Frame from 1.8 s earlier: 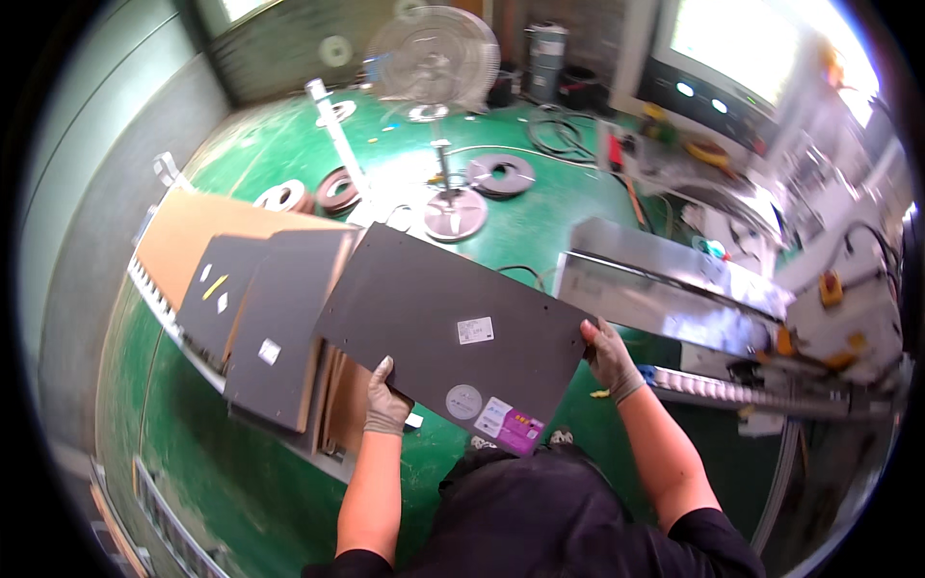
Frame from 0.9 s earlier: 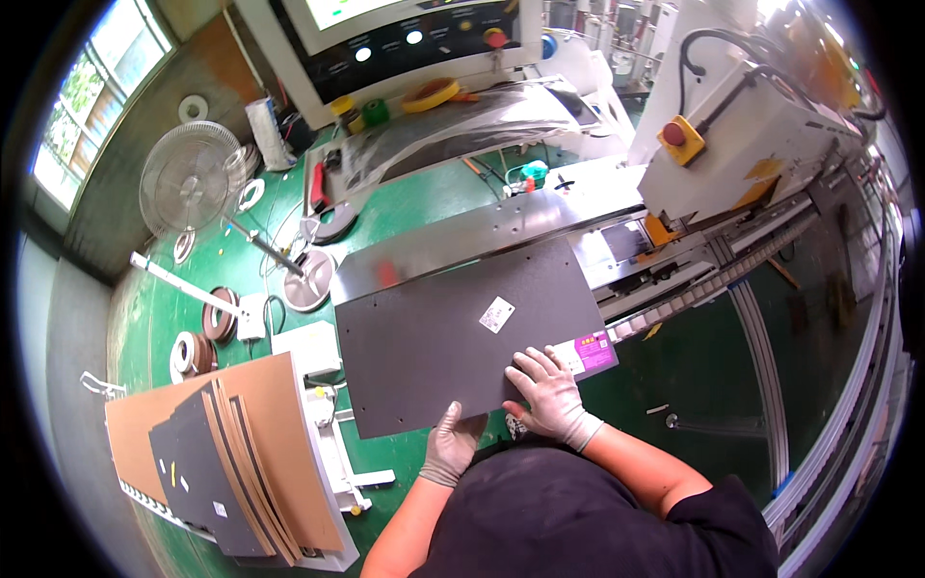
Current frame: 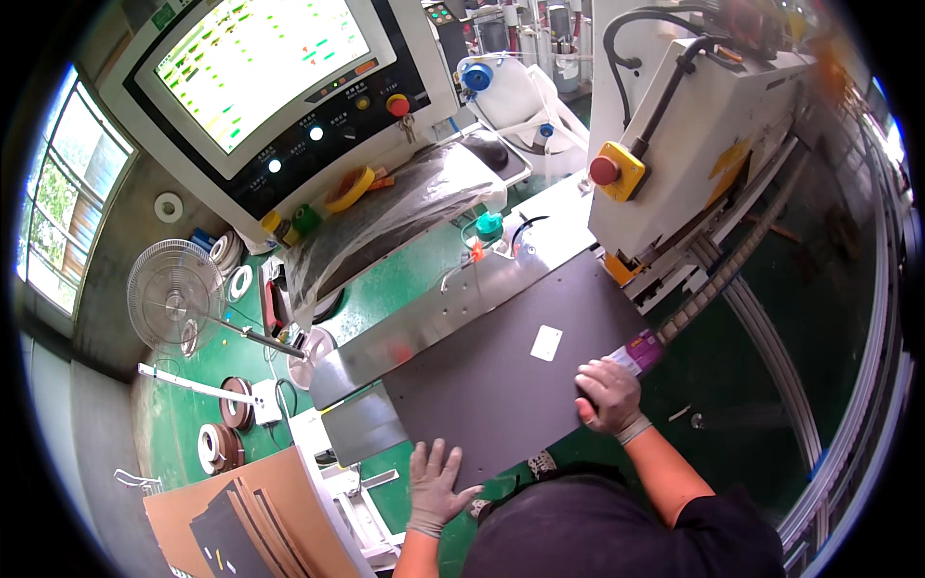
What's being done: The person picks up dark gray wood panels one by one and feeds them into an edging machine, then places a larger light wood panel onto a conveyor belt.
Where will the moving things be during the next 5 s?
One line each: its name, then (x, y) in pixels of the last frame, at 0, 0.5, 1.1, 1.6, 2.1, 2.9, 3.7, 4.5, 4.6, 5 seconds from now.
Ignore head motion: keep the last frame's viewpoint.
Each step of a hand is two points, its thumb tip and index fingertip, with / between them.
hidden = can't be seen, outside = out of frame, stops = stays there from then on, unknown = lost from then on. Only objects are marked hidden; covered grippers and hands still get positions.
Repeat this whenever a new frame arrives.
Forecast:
dark gray panel with purple sticker: (513, 368) (597, 318) (690, 267) (703, 248) hidden hidden hidden hidden hidden hidden
dark gray wood panel: (231, 539) (231, 539) hidden hidden (260, 577) outside outside (342, 549) (376, 520) (502, 419)
left hand: (482, 488)/(455, 453) (578, 428)/(562, 384) (490, 453)/(481, 441) (463, 465)/(449, 445) outside outside outside/(336, 557) (397, 511)/(403, 497) (400, 503)/(413, 490) (398, 494)/(415, 483)
right hand: (579, 397)/(582, 378) (661, 328)/(666, 313) (632, 336)/(634, 325) (527, 378)/(541, 377) (470, 443)/(480, 437) (358, 542)/(367, 533) (378, 469)/(374, 471) (484, 418)/(489, 396) (476, 463)/(478, 441) (505, 451)/(515, 425)

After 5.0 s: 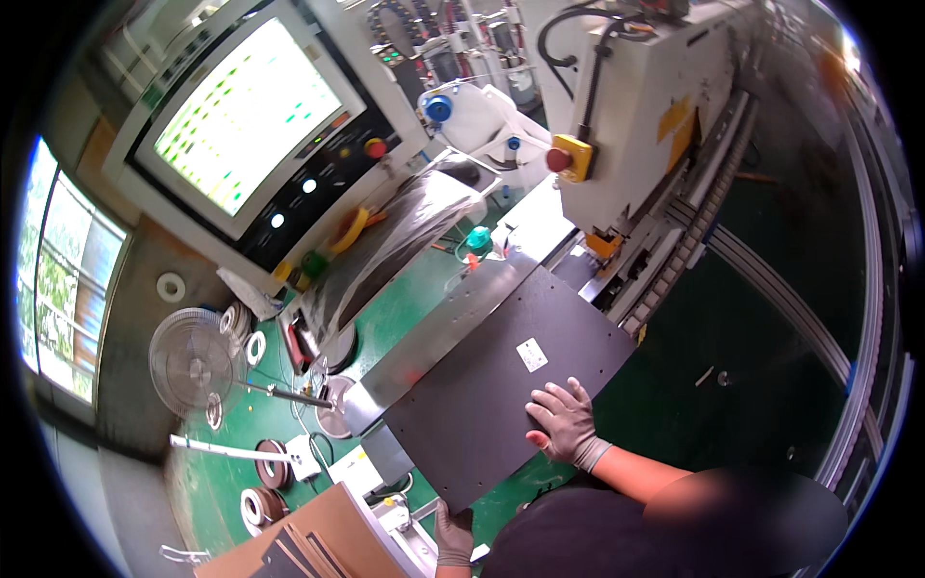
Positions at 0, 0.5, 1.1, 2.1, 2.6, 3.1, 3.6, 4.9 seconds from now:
dark gray wood panel: (506, 383) (568, 329) (635, 257) hidden hidden hidden hidden hidden
dark gray wood panel: (279, 562) (279, 562) (279, 562) (279, 562) outside outside outside (510, 363)
left hand: (440, 500)/(454, 487) (512, 399)/(514, 420) (549, 435)/(526, 432) outside/(445, 577) outside (465, 573)/(470, 563) outside/(379, 574) (450, 489)/(465, 474)
right hand: (528, 432)/(533, 407) (622, 330)/(621, 317) (615, 323)/(618, 311) (515, 411)/(536, 407) (472, 452)/(481, 444) (424, 571)/(430, 570) (416, 497)/(423, 497) (553, 403)/(557, 377)

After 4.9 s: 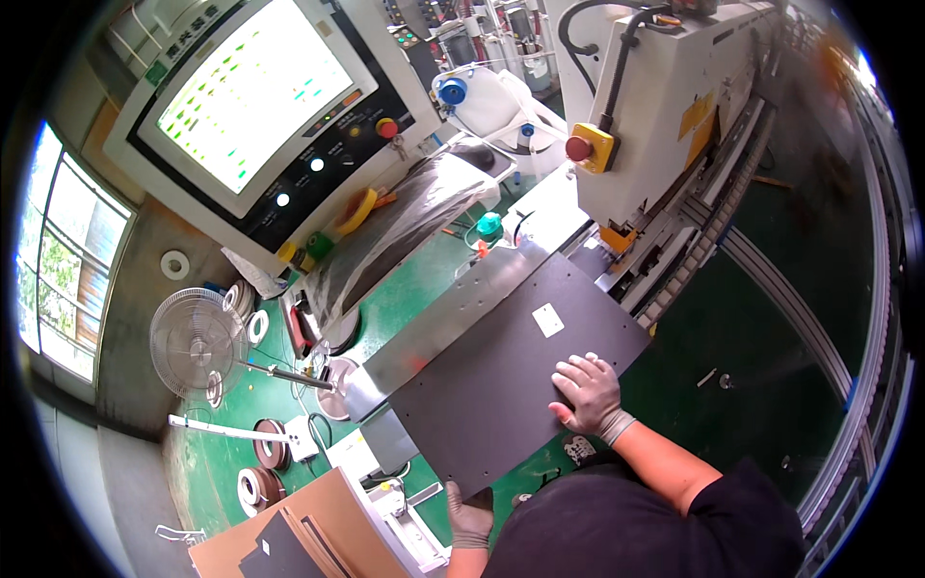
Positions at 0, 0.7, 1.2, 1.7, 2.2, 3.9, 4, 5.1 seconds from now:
dark gray wood panel: (515, 373) (603, 302) (665, 232) (723, 206) hidden hidden hidden hidden
dark gray wood panel: (283, 551) (283, 551) (283, 551) (283, 551) (283, 551) outside outside (406, 511)
left hand: (445, 482)/(461, 468) (542, 371)/(542, 392) (555, 434)/(533, 418) (548, 421)/(531, 402) (397, 533)/(382, 534) outside outside (435, 528)/(434, 511)
right hand: (554, 403)/(559, 377) (663, 290)/(660, 271) (631, 319)/(630, 313) (660, 266)/(666, 249) (530, 398)/(548, 400) (428, 495)/(426, 499) (430, 506)/(428, 509) (606, 388)/(604, 385)

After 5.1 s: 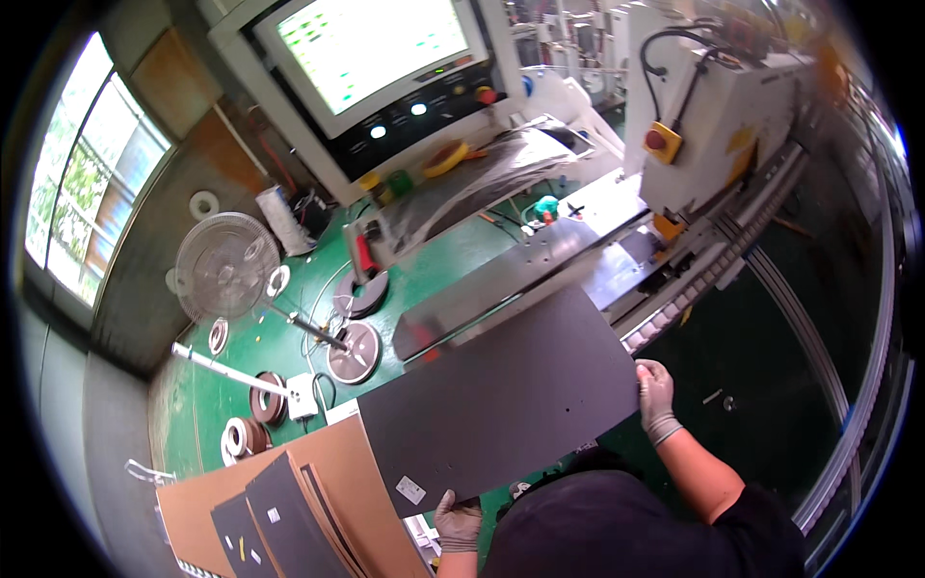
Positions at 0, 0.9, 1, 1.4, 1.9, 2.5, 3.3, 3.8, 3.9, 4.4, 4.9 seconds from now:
dark gray wood panel: (499, 402) (644, 270) (655, 265) (683, 250) (701, 225) hidden hidden hidden hidden hidden hidden
dark gray wood panel: (293, 520) (293, 520) (293, 520) (293, 520) (293, 520) (293, 520) (290, 566) (289, 569) (290, 568) (332, 532) (320, 514)
left hand: (445, 493)/(445, 476) (606, 420)/(611, 425) (626, 411)/(628, 415) (622, 402)/(617, 379) (584, 402)/(565, 382) (419, 470)/(406, 466) outside (434, 533)/(441, 531) (446, 531)/(452, 526) outside/(435, 563) (362, 522)/(365, 506)
right hand: (636, 367)/(633, 365) (683, 314)/(683, 299) (694, 303)/(693, 288) (683, 310)/(688, 298) (700, 294)/(699, 292) (600, 344)/(601, 346) (480, 445)/(480, 443) (385, 534)/(384, 521) (386, 532)/(388, 525) (442, 454)/(440, 457) (436, 438)/(434, 423)

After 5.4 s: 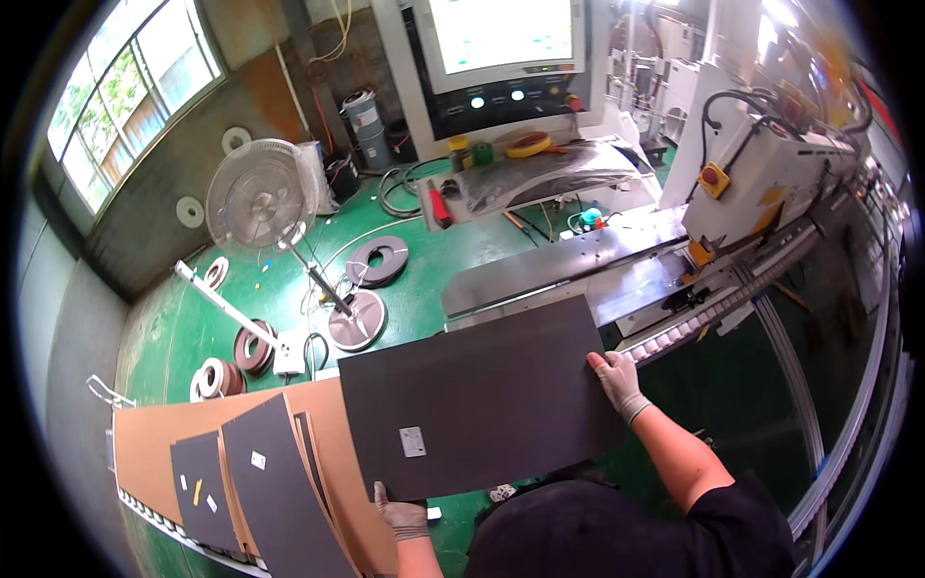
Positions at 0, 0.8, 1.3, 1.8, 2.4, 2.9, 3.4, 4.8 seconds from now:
dark gray wood panel: (480, 400) (601, 329) (662, 302) (698, 300) (735, 275) hidden hidden hidden
dark gray wood panel: (279, 488) (279, 488) (279, 488) (279, 488) (279, 488) (279, 488) (300, 492) (391, 464)
left hand: (382, 481)/(395, 463) (472, 443)/(482, 432) (571, 426)/(581, 440) (654, 407)/(648, 418) (544, 434)/(558, 437) (375, 502)/(365, 506) (348, 565)/(360, 570) (355, 528)/(365, 513)
right hand: (590, 355)/(606, 370) (612, 407)/(616, 379) (670, 384)/(668, 362) (717, 357)/(723, 334) (715, 322)/(716, 318) (601, 351)/(607, 355) (565, 370)/(570, 367) (485, 400)/(487, 407)

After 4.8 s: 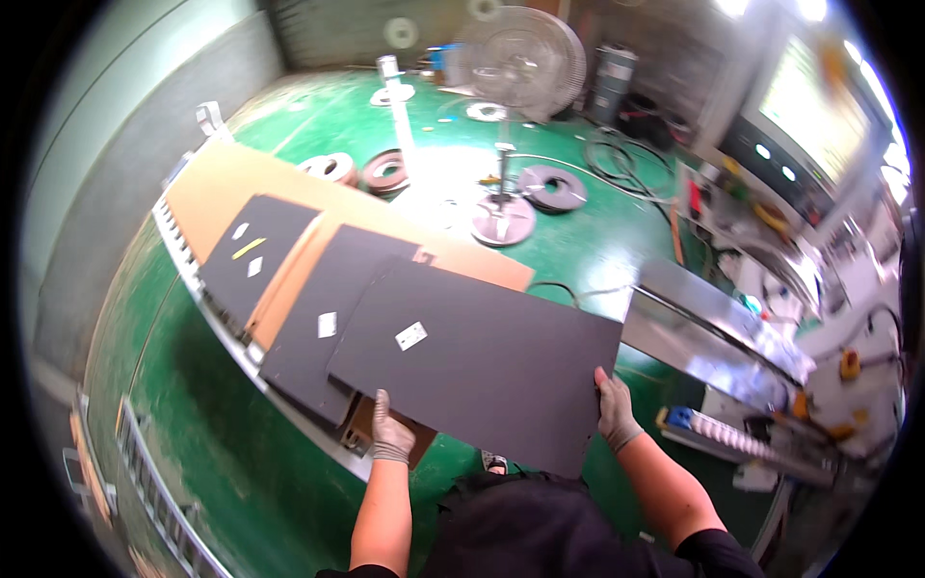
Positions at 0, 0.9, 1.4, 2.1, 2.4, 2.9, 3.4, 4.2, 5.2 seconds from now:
dark gray wood panel: (477, 361) (812, 388) (832, 405) (832, 435) hidden (853, 454) hidden hidden hidden
dark gray wood panel: (332, 321) (332, 321) (332, 321) hidden hidden hidden hidden hidden (389, 370)
left hand: (384, 391)/(401, 383) (559, 426)/(567, 412) (619, 448)/(601, 464) (658, 489)/(647, 487) (607, 438)/(605, 435) (650, 401)/(647, 396) (644, 386)/(643, 382) (573, 381)/(578, 384) (441, 455)/(450, 450)
right hand: (596, 371)/(588, 377) (675, 453)/(693, 435) (690, 477)/(711, 447) (742, 488)/(759, 475) (723, 455)/(731, 451) (763, 459)/(765, 456) (672, 397)/(666, 412) (679, 401)/(675, 414) (464, 415)/(462, 416)

